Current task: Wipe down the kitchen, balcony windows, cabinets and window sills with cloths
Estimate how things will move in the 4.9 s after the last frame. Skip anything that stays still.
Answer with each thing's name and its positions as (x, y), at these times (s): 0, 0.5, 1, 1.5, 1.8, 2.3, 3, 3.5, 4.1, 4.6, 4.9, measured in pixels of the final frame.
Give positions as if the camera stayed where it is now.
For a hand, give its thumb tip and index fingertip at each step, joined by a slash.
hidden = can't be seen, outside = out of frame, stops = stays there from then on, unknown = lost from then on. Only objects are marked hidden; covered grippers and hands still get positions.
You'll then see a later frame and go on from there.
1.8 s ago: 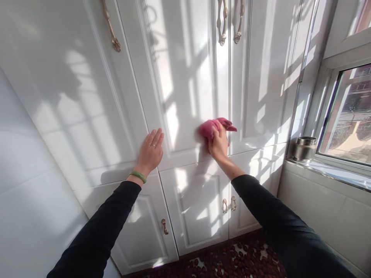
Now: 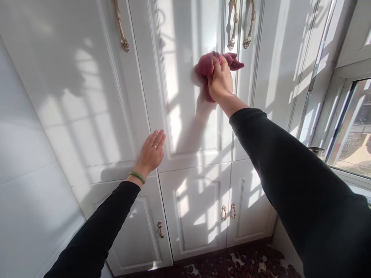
pink cloth: (214, 66) (222, 151) (225, 118) (243, 157) (255, 147) (249, 150) (294, 156) (311, 105) (296, 156) (272, 133) (263, 136)
right hand: (207, 75)/(210, 59) (219, 157)/(218, 147) (222, 128)/(220, 116) (241, 160)/(240, 150) (256, 154)/(251, 144) (253, 156)/(248, 146) (289, 155)/(294, 152) (303, 104)/(299, 99) (291, 152)/(293, 146) (272, 136)/(272, 127) (260, 140)/(259, 129)

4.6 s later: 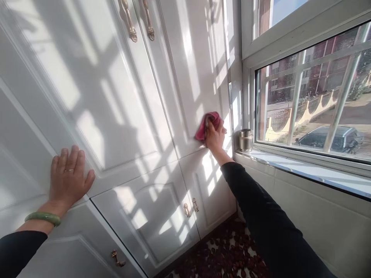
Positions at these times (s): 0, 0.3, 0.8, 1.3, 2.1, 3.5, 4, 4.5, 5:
pink cloth: (209, 126) (201, 130) (196, 119) (196, 90) (195, 71) (163, 63) (192, 53) (180, 69) (217, 123)
gray cloth with blue trim: hidden hidden (186, 115) (190, 82) (185, 63) (146, 60) (185, 38) (166, 67) (217, 116)
left hand: (95, 172)/(82, 152) (95, 172)/(83, 152) (104, 168)/(89, 146) (165, 143)/(168, 128) (166, 145)/(168, 129) (166, 145)/(170, 129) (165, 145)/(169, 129) (165, 145)/(168, 129) (168, 145)/(170, 127)
right hand: (209, 129)/(209, 120) (199, 135)/(198, 124) (190, 127)/(188, 114) (190, 99)/(190, 86) (186, 77)/(189, 67) (154, 73)/(150, 58) (183, 55)/(187, 44) (172, 81)/(168, 65) (208, 124)/(214, 115)

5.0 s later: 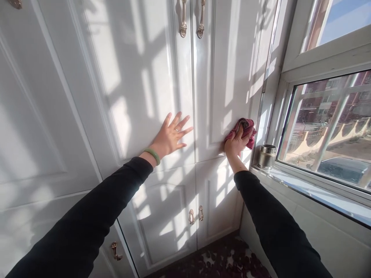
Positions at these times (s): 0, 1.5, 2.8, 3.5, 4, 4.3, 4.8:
pink cloth: (242, 132) hidden (139, 184) (133, 191) (76, 217) (70, 185) (42, 192)
gray cloth with blue trim: (244, 125) hidden hidden hidden (68, 224) (73, 181) (47, 191)
left hand: (191, 145)/(196, 127) (187, 149)/(192, 133) (115, 241)/(117, 214) (115, 240)/(116, 213) (86, 244)/(61, 230) (87, 196)/(87, 179) (40, 207)/(62, 188)

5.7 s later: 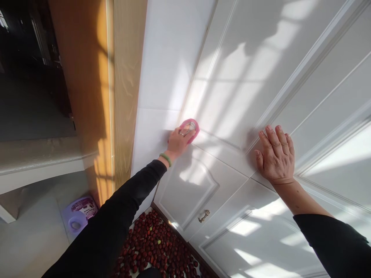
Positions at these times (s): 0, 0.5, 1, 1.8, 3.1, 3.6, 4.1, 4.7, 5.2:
pink cloth: (188, 130) (180, 131) (188, 138) (187, 146) (202, 215) (221, 226) (263, 188) (220, 183) (176, 142)
gray cloth with blue trim: (188, 128) (179, 125) (184, 134) (188, 142) (201, 209) (208, 252) (250, 208) (230, 219) (180, 154)
small white cabinet door: (190, 185) (190, 185) (190, 185) (190, 185) (190, 185) (190, 185) (192, 190) (183, 199) (169, 202)
left hand: (186, 141)/(195, 132) (181, 140)/(184, 125) (193, 148)/(190, 135) (183, 155)/(188, 145) (197, 222)/(207, 214) unknown
right hand: (254, 151)/(260, 132) (252, 150)/(261, 131) (253, 151)/(262, 130) (255, 152)/(260, 132) (255, 148)/(259, 129) (213, 231)/(222, 215) (258, 195)/(261, 182) (221, 187)/(204, 176) (177, 142)/(172, 142)

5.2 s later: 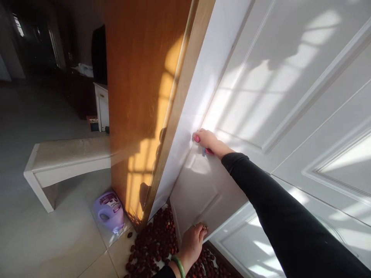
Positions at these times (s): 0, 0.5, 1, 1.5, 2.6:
pink cloth: (201, 142) (210, 147) (213, 151) (273, 200) hidden
gray cloth with blue trim: (205, 152) (212, 155) (217, 163) (293, 244) hidden
small white cabinet door: (201, 193) (202, 195) (203, 193) (207, 186) (220, 175)
left hand: (202, 231)/(204, 236) (201, 232)/(205, 235) (200, 228)/(202, 233) (213, 222)/(215, 224) (232, 205)/(231, 210)
right hand: (202, 142)/(196, 142) (208, 148)/(200, 145) (211, 156)/(203, 154) (276, 212)/(264, 210) unknown

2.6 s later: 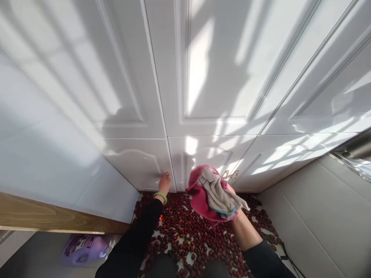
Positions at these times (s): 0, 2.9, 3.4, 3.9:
small white cabinet door: (142, 164) (150, 174) stops

